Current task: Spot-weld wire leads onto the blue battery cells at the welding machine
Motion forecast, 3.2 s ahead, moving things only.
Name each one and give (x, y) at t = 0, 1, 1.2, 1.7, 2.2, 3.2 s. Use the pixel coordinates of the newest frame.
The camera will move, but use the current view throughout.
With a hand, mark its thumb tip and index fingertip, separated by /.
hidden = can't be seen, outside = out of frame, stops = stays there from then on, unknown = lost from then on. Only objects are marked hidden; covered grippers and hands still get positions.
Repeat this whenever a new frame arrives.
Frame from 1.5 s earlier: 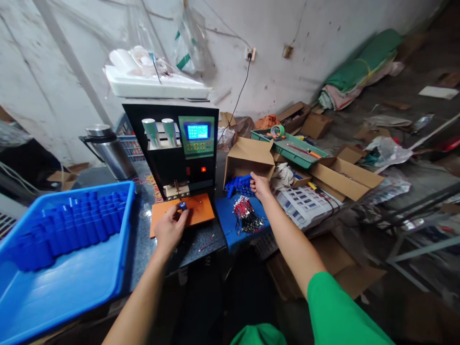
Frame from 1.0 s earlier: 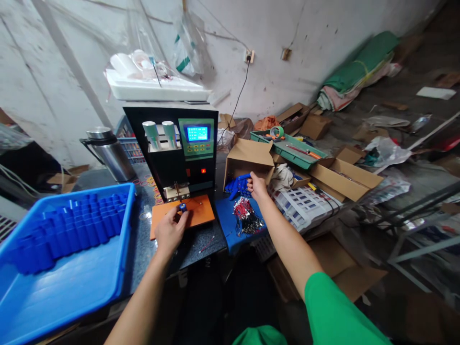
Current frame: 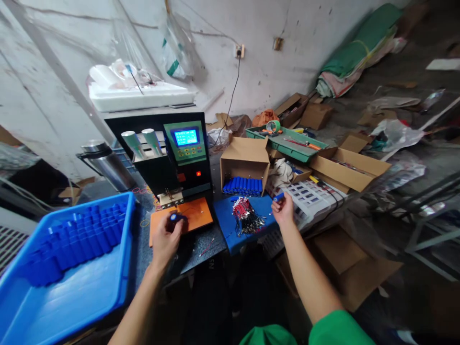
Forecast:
blue battery cell: (175, 218) (233, 177) (231, 180) (232, 182) (230, 190) (228, 185)
left hand: (186, 218)/(180, 211) (235, 177)/(231, 173) (233, 182)/(232, 176) (230, 186)/(235, 176) (230, 190)/(233, 188) (227, 187)/(223, 184)

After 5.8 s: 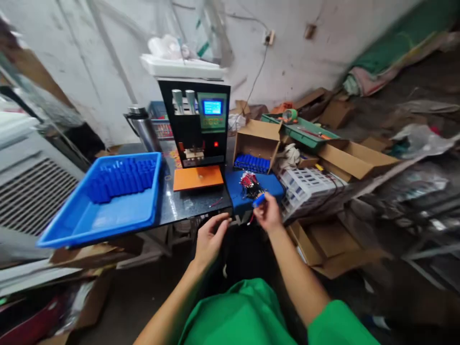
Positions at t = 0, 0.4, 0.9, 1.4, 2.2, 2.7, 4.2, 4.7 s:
blue battery cell: (259, 200) (237, 238) (235, 257) (236, 264) (233, 267) (235, 277) (242, 266) (241, 267)
left hand: (227, 219)/(227, 213) (235, 250)/(232, 237) (229, 262)/(236, 255) (229, 265)/(233, 265) (229, 271)/(230, 274) (232, 282)/(231, 287) (229, 273)/(231, 269) (233, 273)/(232, 264)
right hand: (262, 190)/(254, 195) (243, 226)/(239, 235) (241, 254)/(238, 253) (240, 264)/(233, 266) (235, 270)/(236, 278) (235, 280)/(234, 286) (241, 255)/(238, 257) (239, 253)/(239, 256)

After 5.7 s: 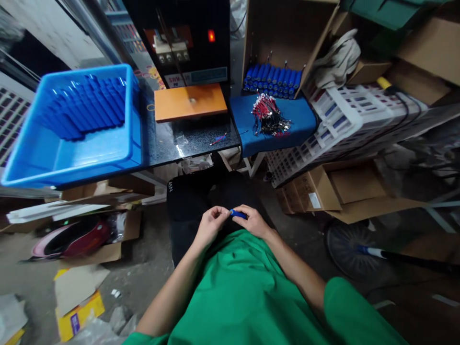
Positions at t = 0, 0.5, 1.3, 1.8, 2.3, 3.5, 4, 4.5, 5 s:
blue battery cell: (238, 214) (238, 216) (236, 224) (238, 228) (242, 238) (243, 221) (244, 221) (243, 220) (247, 217)
left hand: (230, 211)/(228, 216) (230, 218)/(233, 216) (232, 227)/(234, 228) (234, 230)/(235, 231) (218, 221)/(219, 222) (234, 222)/(233, 225) (236, 222)/(235, 226) stops
right hand: (233, 218)/(231, 212) (236, 217)/(232, 219) (234, 224)/(235, 232) (237, 228)/(240, 234) (241, 236)/(240, 241) (236, 223)/(235, 221) (237, 224)/(237, 224) (236, 224)/(237, 224) (240, 218)/(240, 219)

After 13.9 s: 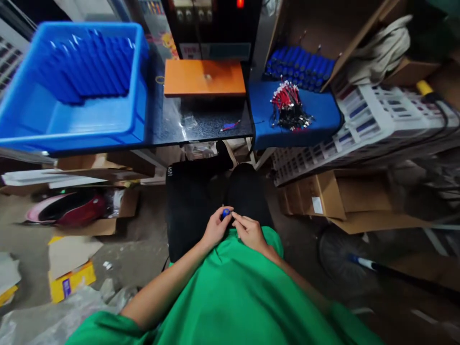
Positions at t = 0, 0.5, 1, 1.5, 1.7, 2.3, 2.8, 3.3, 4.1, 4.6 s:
blue battery cell: (226, 213) (227, 221) (228, 225) (227, 229) stops
left hand: (231, 214)/(232, 209) (239, 218)/(237, 222) (241, 225)/(237, 231) (241, 230)/(237, 236) (242, 233)/(236, 239) (244, 233)/(240, 238) (243, 236)/(239, 240) (243, 238)/(237, 242) (245, 229)/(238, 237) (245, 232)/(231, 240)
right hand: (236, 221)/(228, 213) (236, 230)/(226, 221) (236, 234)/(226, 225) (235, 239)/(226, 229) (235, 237)/(225, 229) (238, 240)/(228, 232) (236, 241)/(227, 234) (235, 243)/(227, 236) (237, 238)/(230, 230) (239, 240)/(230, 233)

